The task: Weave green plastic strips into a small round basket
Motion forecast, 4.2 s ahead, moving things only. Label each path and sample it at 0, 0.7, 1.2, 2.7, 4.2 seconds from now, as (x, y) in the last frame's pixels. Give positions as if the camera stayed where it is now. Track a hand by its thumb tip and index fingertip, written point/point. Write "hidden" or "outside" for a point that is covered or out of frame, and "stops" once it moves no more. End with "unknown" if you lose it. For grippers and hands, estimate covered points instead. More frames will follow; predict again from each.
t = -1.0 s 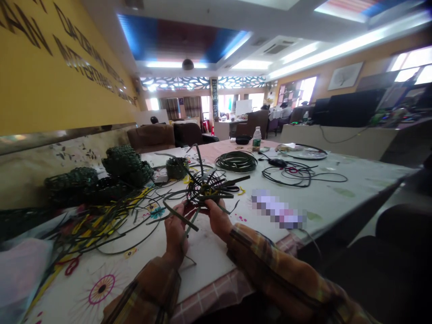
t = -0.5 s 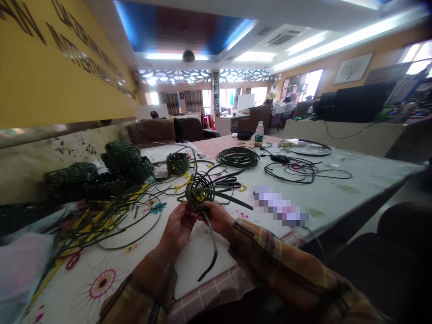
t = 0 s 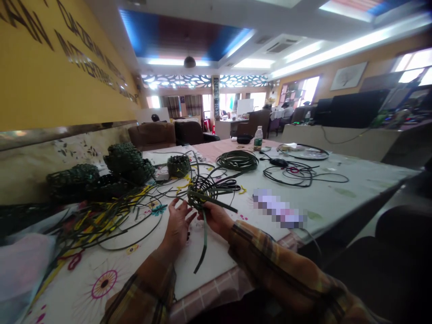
partly woven green plastic basket: (205, 190) (211, 185) (197, 194) (181, 193) (174, 199)
left hand: (187, 199)/(180, 198) (188, 201)/(186, 201) (197, 207)/(189, 193) unknown

